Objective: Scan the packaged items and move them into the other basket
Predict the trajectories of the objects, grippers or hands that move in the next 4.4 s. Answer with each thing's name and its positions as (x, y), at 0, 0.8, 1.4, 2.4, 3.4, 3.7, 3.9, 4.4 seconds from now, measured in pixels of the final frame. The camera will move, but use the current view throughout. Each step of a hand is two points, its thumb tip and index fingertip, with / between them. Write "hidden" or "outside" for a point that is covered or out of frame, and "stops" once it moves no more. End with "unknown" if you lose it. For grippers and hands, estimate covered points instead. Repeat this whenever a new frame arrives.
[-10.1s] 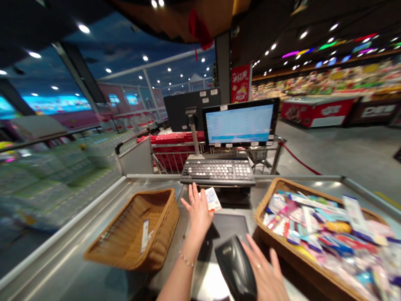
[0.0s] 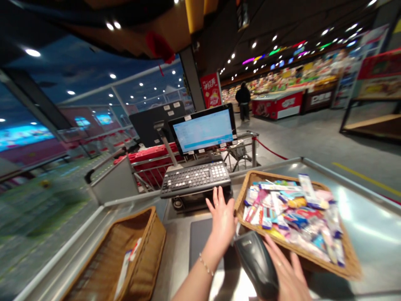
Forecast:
black barcode scanner: (256, 261) (266, 262) (281, 264) (300, 267) (305, 267) (304, 266) (303, 266) (298, 264)
blue and red packet: (297, 214) (297, 214) (297, 214) (297, 214) (305, 212) (301, 212) (296, 211) (281, 209)
left hand: (235, 219)/(235, 204) (249, 215)/(245, 205) (271, 222)/(269, 209) (293, 222)/(289, 209) (296, 221)/(291, 211) (287, 219)/(286, 211) (281, 218)/(279, 213) (266, 214)/(266, 209)
right hand: (268, 284)/(254, 247) (277, 284)/(265, 245) (286, 282)/(278, 247) (301, 278)/(300, 250) (304, 280)/(303, 250) (303, 279)/(303, 250) (302, 279)/(301, 249) (295, 276)/(293, 246)

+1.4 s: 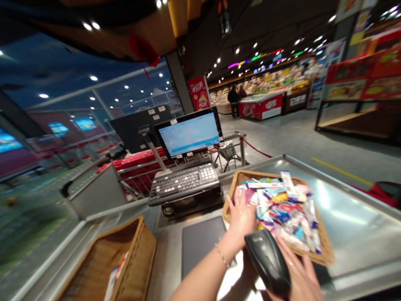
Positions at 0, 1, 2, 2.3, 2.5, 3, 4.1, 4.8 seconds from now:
black barcode scanner: (268, 260) (284, 260) (289, 260) (288, 259) (287, 258) (283, 257) (260, 251) (247, 253)
blue and red packet: (281, 207) (281, 207) (286, 207) (282, 208) (278, 207) (264, 207) (230, 203) (211, 205)
left hand: (258, 219)/(256, 207) (277, 217)/(273, 205) (280, 216)/(275, 207) (272, 215)/(271, 207) (267, 215)/(265, 210) (252, 213)/(253, 207) (221, 209)/(223, 203) (203, 211)/(206, 206)
right hand: (273, 277)/(264, 243) (285, 271)/(283, 243) (289, 272)/(286, 243) (288, 272)/(286, 243) (286, 271)/(284, 243) (281, 270)/(278, 240) (266, 270)/(259, 235) (258, 274)/(244, 236)

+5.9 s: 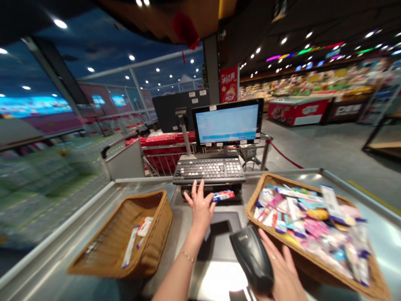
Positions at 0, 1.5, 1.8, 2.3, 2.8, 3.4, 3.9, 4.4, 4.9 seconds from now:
black barcode scanner: (252, 257) (227, 262) (223, 264) (217, 265) (210, 266) (204, 268) stops
blue and red packet: (222, 196) (201, 197) (196, 199) (191, 201) (185, 202) (177, 205) (169, 208) (160, 211) (157, 209)
left hand: (213, 202)/(215, 197) (192, 205)/(193, 200) (187, 207)/(188, 202) (182, 210)/(183, 204) (175, 211)/(176, 206) (167, 215)/(168, 210) (159, 219)/(160, 214) (150, 222)/(149, 216) (149, 217)/(146, 218)
right hand: (259, 278)/(248, 242) (237, 278)/(226, 242) (235, 270)/(223, 238) (227, 268)/(214, 246) (221, 266)/(207, 247) (213, 268)/(199, 250) (209, 270)/(196, 253) stops

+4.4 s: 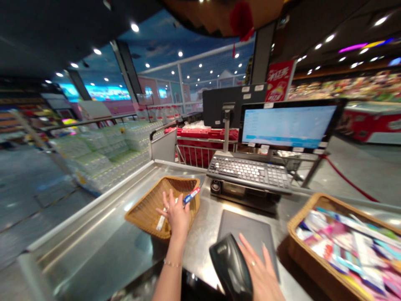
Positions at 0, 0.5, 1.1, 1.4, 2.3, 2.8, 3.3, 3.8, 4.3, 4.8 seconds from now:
black barcode scanner: (231, 266) (234, 266) (236, 267) (239, 267) (245, 267) (251, 267) (256, 267) (262, 267) (274, 269) (296, 278)
blue and red packet: (191, 196) (189, 193) (165, 216) stops
left hand: (185, 202)/(185, 196) (185, 198)/(182, 197) (193, 197)/(186, 190) (200, 197)/(194, 189) (213, 197)/(207, 188) (220, 197)/(216, 188) (230, 198)/(226, 189) (239, 199)/(235, 189) (252, 201)/(248, 191) (271, 209)/(268, 197)
right hand: (243, 270)/(228, 247) (242, 269)/(232, 247) (242, 272)/(234, 249) (247, 274)/(236, 249) (258, 274)/(243, 248) (265, 277)/(249, 248) (270, 279)/(255, 248) (274, 278)/(262, 248) (282, 296)/(275, 250) outside/(292, 260)

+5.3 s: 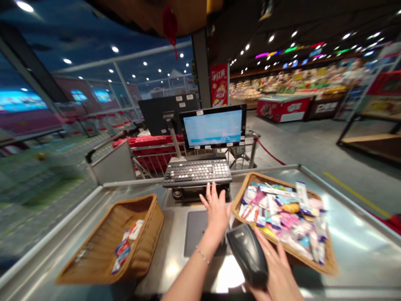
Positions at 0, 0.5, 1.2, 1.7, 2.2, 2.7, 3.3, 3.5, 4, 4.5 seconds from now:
black barcode scanner: (248, 254) (256, 254) (262, 253) (264, 256) (265, 256) (261, 256) (257, 257) (256, 257) (253, 257) (246, 253)
pink toothbrush pack: (256, 201) (256, 201) (256, 201) (256, 201) (257, 200) (251, 197) (238, 198) (237, 201) (232, 195) (218, 196)
left hand: (228, 202)/(225, 192) (239, 204)/(236, 193) (251, 205)/(249, 201) (252, 209)/(251, 205) (253, 211)/(251, 205) (240, 204)/(242, 201) (225, 206)/(228, 204) (222, 208)/(226, 204) (221, 208)/(223, 205) (206, 205)/(208, 201)
right hand: (254, 274)/(243, 240) (267, 277)/(251, 239) (273, 275)/(259, 239) (276, 279)/(260, 242) (278, 280)/(264, 242) (272, 280)/(260, 241) (267, 279)/(255, 241) (266, 279)/(253, 241) (264, 282)/(250, 243) (259, 279)/(243, 241)

